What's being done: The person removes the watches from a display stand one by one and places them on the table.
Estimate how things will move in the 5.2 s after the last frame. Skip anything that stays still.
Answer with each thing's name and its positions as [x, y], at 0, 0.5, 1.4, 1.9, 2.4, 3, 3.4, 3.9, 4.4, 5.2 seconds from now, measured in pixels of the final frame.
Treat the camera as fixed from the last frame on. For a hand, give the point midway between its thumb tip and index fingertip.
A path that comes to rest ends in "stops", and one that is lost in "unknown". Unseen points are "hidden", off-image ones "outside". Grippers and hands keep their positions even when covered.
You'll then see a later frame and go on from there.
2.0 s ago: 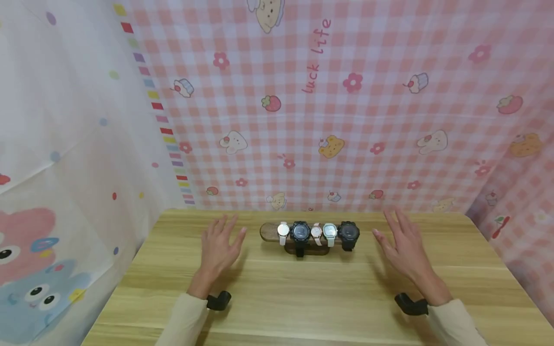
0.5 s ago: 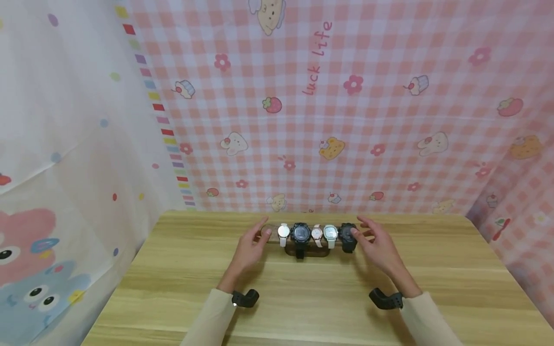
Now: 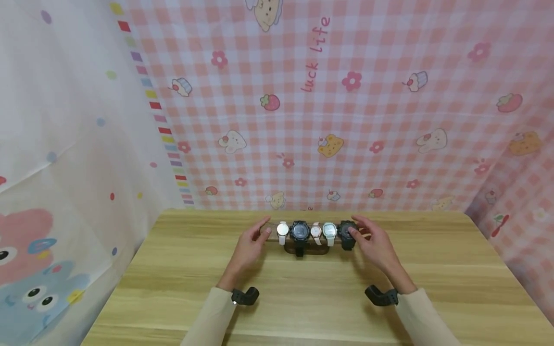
large all-black sports watch: [347, 233] [347, 232] [351, 233] [357, 232] [370, 234] [376, 242] [378, 249] [377, 263] [375, 275] [368, 277]
right hand: [346, 220] [347, 221] [350, 221] [355, 220] [367, 221] [372, 230] [372, 236] [370, 251] [365, 263] [354, 265]

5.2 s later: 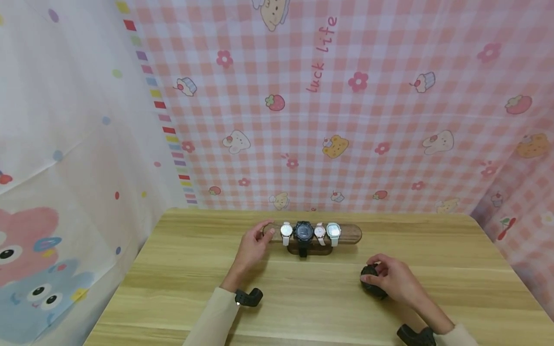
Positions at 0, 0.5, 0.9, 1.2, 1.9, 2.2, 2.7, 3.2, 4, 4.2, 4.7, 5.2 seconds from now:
large all-black sports watch: [373, 280] [377, 280] [386, 276] stops
mint green digital watch: [333, 231] [333, 231] [333, 231] [333, 231] [333, 231] [333, 231] [334, 231] [334, 231] [342, 232] [345, 231] [352, 232] [362, 233]
right hand: [358, 267] [358, 264] [360, 243] [354, 230] [333, 225] [329, 224] [328, 225] [329, 224] [337, 225] [339, 224] [346, 225] [356, 225]

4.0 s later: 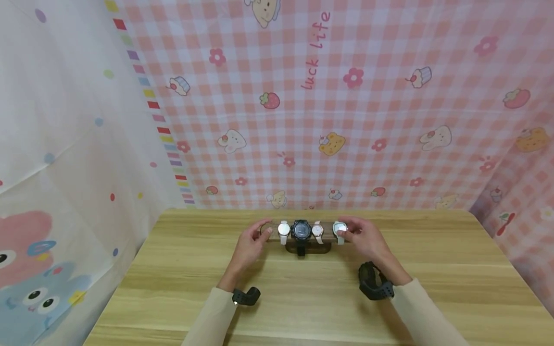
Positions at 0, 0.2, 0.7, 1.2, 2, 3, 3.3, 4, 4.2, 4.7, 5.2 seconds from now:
mint green digital watch: [340, 230] [342, 230] [350, 230] [360, 231] [366, 235] [353, 248] [347, 255] [337, 267] [336, 268] [334, 271] [333, 272]
right hand: [334, 223] [336, 223] [344, 223] [353, 223] [359, 227] [345, 239] [339, 246] [328, 259] [328, 259] [326, 262] [324, 264]

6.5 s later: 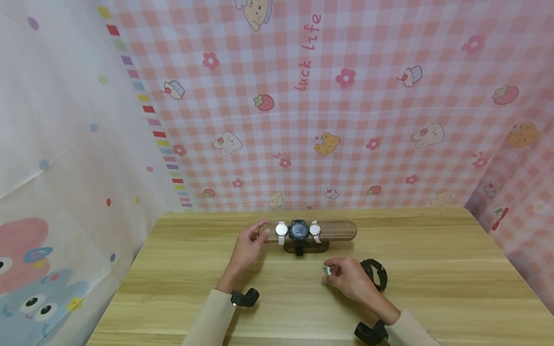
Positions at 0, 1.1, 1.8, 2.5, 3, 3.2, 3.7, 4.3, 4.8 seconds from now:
small rose-gold watch with pale strap: [314, 230] [314, 230] [314, 230] [316, 230] [320, 230] [321, 230] [327, 229] [335, 228] [348, 228]
right hand: [319, 267] [311, 227] [310, 221] [310, 222] [315, 222] [316, 223] [322, 222] [331, 221] [342, 219]

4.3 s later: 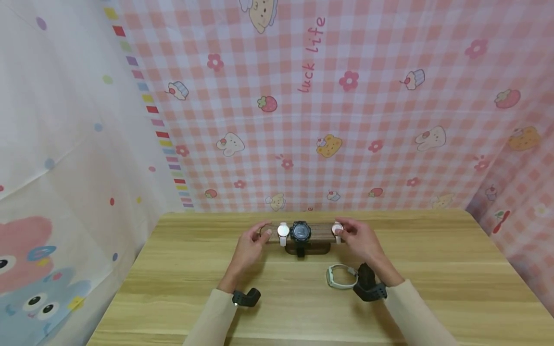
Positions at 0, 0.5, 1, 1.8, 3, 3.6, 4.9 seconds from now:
small rose-gold watch with pale strap: [337, 230] [350, 230] [357, 225] [334, 235] [310, 263] [307, 273] [306, 278]
right hand: [332, 222] [344, 221] [350, 216] [327, 227] [303, 255] [300, 263] [298, 271]

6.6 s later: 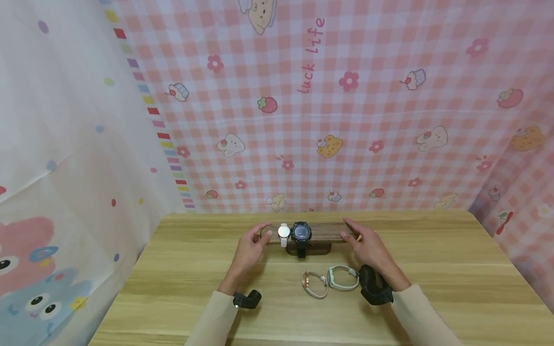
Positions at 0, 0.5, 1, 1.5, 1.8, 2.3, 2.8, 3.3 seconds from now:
white round watch: [284, 232] [284, 232] [284, 232] [284, 231] [283, 232] [283, 231] [278, 231] [273, 232]
left hand: [271, 225] [271, 225] [274, 222] [285, 224] [285, 224] [285, 225] [280, 224] [276, 225]

